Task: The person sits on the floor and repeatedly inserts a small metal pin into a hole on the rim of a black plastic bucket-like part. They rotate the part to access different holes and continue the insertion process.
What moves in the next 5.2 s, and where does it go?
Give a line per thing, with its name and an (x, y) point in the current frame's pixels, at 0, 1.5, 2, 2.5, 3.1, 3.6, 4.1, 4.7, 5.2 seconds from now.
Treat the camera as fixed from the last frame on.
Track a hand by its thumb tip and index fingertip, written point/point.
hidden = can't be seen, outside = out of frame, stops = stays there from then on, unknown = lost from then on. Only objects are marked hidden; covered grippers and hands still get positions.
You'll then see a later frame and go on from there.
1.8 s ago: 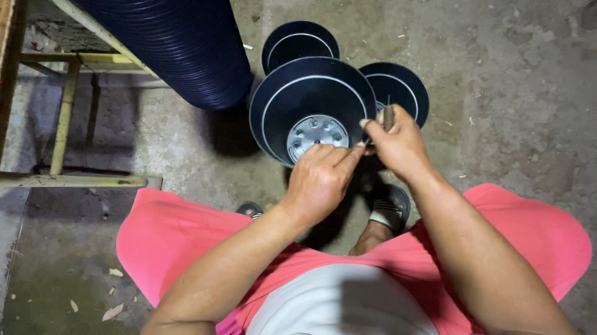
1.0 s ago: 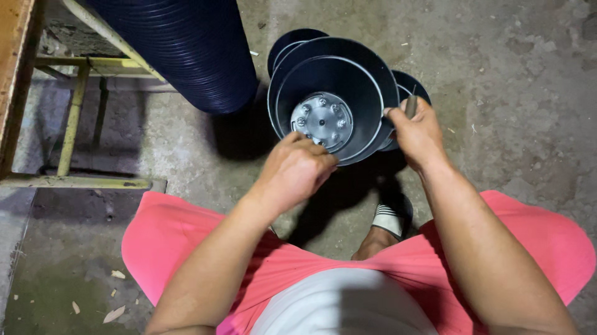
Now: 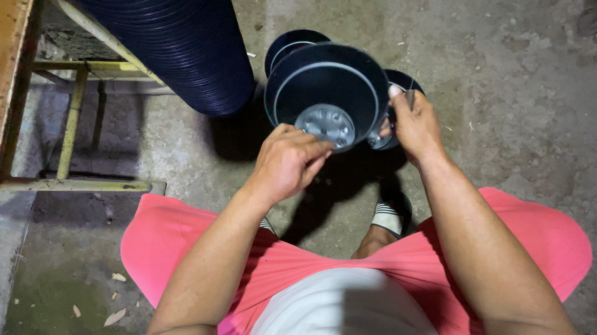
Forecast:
black plastic pot: (326, 98) (322, 96) (348, 112) (354, 113) (357, 105) (375, 107) (386, 68) (395, 55) (395, 55)
black plastic pot: (401, 84) (401, 84) (401, 84) (401, 84) (401, 84) (401, 84) (401, 84) (401, 84) (453, 95)
small metal pin tool with handle: (410, 99) (367, 130) (408, 121) (411, 111) (412, 120) (398, 136) (449, 120) hidden hidden
left hand: (326, 158)/(331, 148) (346, 128)/(351, 119) (397, 126)/(400, 115) (399, 127)/(386, 119) (393, 132)/(386, 127) (385, 142)/(381, 135) (379, 114)/(371, 109) (411, 117)/(412, 100) (424, 136)/(415, 136)
right hand: (395, 92)/(392, 104) (359, 133)/(363, 124) (399, 122)/(408, 116) (407, 113)/(417, 110) (404, 121)/(408, 116) (393, 136)/(404, 134) (428, 111)/(429, 122) (470, 87)/(471, 98) (472, 83)/(471, 95)

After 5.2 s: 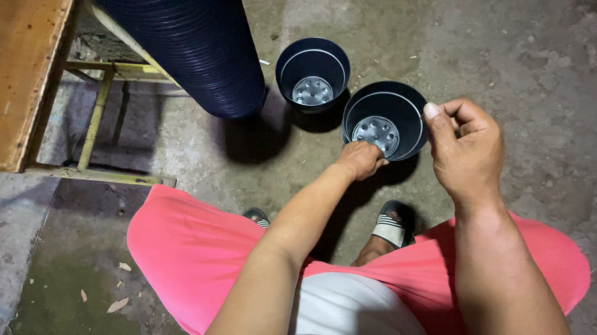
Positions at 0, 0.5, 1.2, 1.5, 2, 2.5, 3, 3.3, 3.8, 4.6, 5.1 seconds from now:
black plastic pot: (385, 121) (388, 114) (350, 121) (333, 142) (325, 144) (324, 146) (319, 145) (332, 121) (337, 95) (377, 106) (336, 152)
small metal pin tool with handle: hidden hidden (394, 136) (370, 148) (367, 154) (368, 155) (363, 159) (382, 152) (419, 122) (476, 95) (363, 152)
left hand: (393, 161)/(385, 161) (396, 154)/(388, 154) (355, 130)/(358, 118) (342, 146)/(343, 128) (341, 152)/(344, 139) (341, 154)/(345, 141) (347, 163)/(350, 148) (342, 154)/(347, 139) (361, 168)/(374, 149) (331, 175)/(342, 166) (330, 146)/(336, 137)
right hand: (430, 107)/(430, 121) (436, 95)/(437, 106) (381, 132)/(384, 122) (359, 144)/(362, 135) (355, 152)/(358, 143) (355, 152)/(359, 144) (351, 155)/(361, 150) (370, 155)/(368, 154) (392, 122)/(404, 129) (452, 87)/(451, 102) (353, 153)/(355, 141)

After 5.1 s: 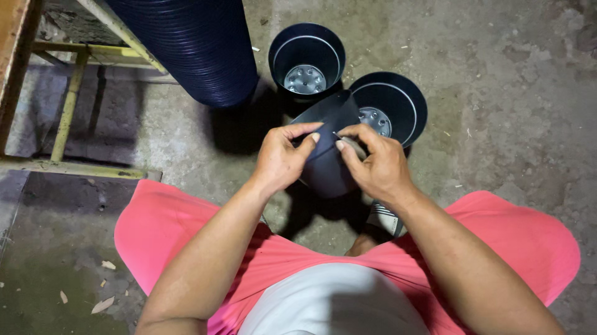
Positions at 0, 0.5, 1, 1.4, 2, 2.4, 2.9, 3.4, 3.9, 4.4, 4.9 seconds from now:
black plastic pot: (326, 147) (321, 145) (313, 143) (304, 132) (314, 121) (316, 117) (315, 114) (331, 105) (316, 122) (315, 153) (313, 153)
small metal pin tool with handle: (352, 145) (346, 152) (344, 154) (342, 160) (381, 150) (390, 125) (382, 125) (401, 113) (377, 132) (347, 156) (347, 157)
left hand: (317, 139)/(323, 130) (321, 147)/(323, 138) (323, 148)/(327, 136) (329, 165)/(336, 148) (318, 151)/(326, 136) (349, 176)/(359, 154) (333, 173)/(332, 173) (325, 172)/(329, 165) (322, 150)/(326, 140) (322, 146)/(323, 137) (322, 152)/(325, 141)
right hand: (341, 146)/(343, 134) (336, 152)/(338, 140) (333, 153)/(336, 144) (334, 159)/(343, 153) (370, 152)/(365, 149) (365, 130)/(379, 134) (360, 130)/(363, 128) (380, 115)/(383, 120) (381, 103)/(382, 109) (336, 156)/(338, 143) (337, 158)/(337, 147)

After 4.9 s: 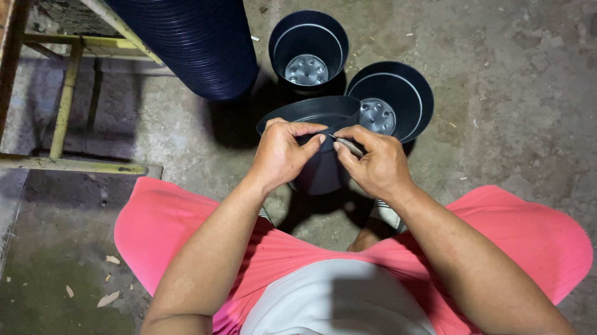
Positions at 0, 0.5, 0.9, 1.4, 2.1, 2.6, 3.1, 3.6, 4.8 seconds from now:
black plastic pot: (314, 141) (301, 136) (307, 121) (306, 87) (309, 45) stops
black plastic pot: (391, 100) (391, 100) (391, 100) (391, 100) (391, 100) (384, 104) (387, 91) (352, 118) (338, 136)
small metal pin tool with handle: (349, 145) (342, 154) (347, 149) (387, 144) (414, 118) (431, 111) (447, 101) (376, 134) (366, 141)
left hand: (324, 140)/(327, 130) (328, 153)/(330, 143) (323, 155)/(332, 141) (314, 114)/(318, 100) (382, 154)/(384, 134) (375, 144)/(376, 149) (377, 96)/(373, 87) (339, 125)/(341, 109) (338, 136)/(339, 121)
right hand: (338, 146)/(339, 135) (332, 156)/(343, 147) (340, 153)/(344, 145) (378, 149)/(380, 136) (403, 115)/(412, 106) (419, 104)/(427, 95) (436, 92)/(448, 84) (365, 133)/(369, 120) (354, 140)/(357, 129)

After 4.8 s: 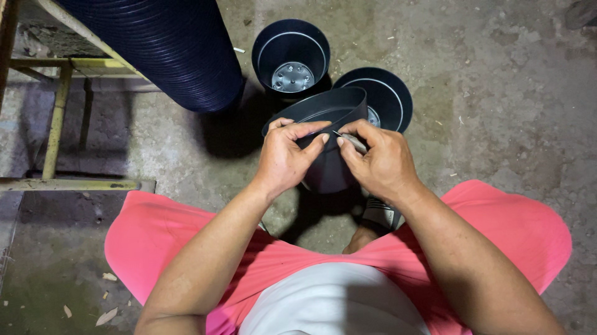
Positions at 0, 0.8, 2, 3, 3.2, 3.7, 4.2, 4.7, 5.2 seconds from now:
black plastic pot: (323, 138) (321, 137) (325, 135) (366, 93) (361, 95) (308, 129) (304, 128) (290, 110) (299, 98)
small metal pin tool with handle: (353, 142) (353, 142) (374, 144) (464, 71) (456, 71) (345, 139) (342, 141) (338, 145) (345, 139)
left hand: (326, 139)/(327, 125) (327, 140)/(328, 128) (329, 149)/(336, 132) (317, 169)/(331, 155) (315, 173)/(329, 162) (312, 128)/(316, 120) (313, 137)/(312, 125) (318, 143)/(320, 132) (318, 145)/(322, 132)
right hand: (341, 142)/(344, 131) (341, 142)/(343, 131) (367, 149)/(360, 148) (433, 68)/(441, 85) (435, 68)/(438, 89) (337, 140)/(336, 127) (331, 141)/(331, 130) (330, 146)/(335, 137) (337, 143)/(340, 136)

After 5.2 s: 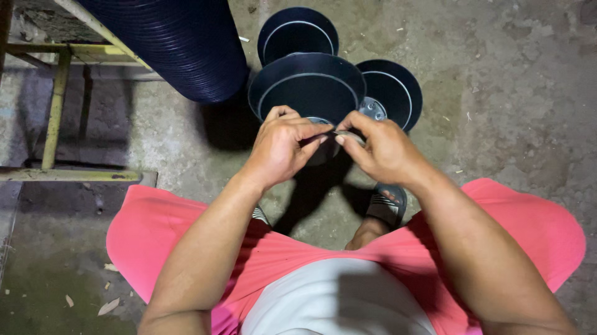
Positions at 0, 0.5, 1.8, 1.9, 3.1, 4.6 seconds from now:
black plastic pot: (307, 97) (298, 85) (331, 88) (331, 88) (310, 120) (316, 118)
small metal pin tool with handle: (350, 137) (394, 107) (407, 91) (406, 92) (345, 137) (367, 148)
left hand: (323, 143)/(328, 129) (330, 138)/(336, 120) (326, 157)/(329, 147) (326, 156)/(328, 147) (319, 128)/(321, 119) (315, 146)/(324, 134)
right hand: (342, 141)/(345, 133) (371, 107)/(372, 113) (382, 91)/(393, 101) (381, 91)/(393, 101) (335, 137)/(335, 123) (356, 153)/(352, 147)

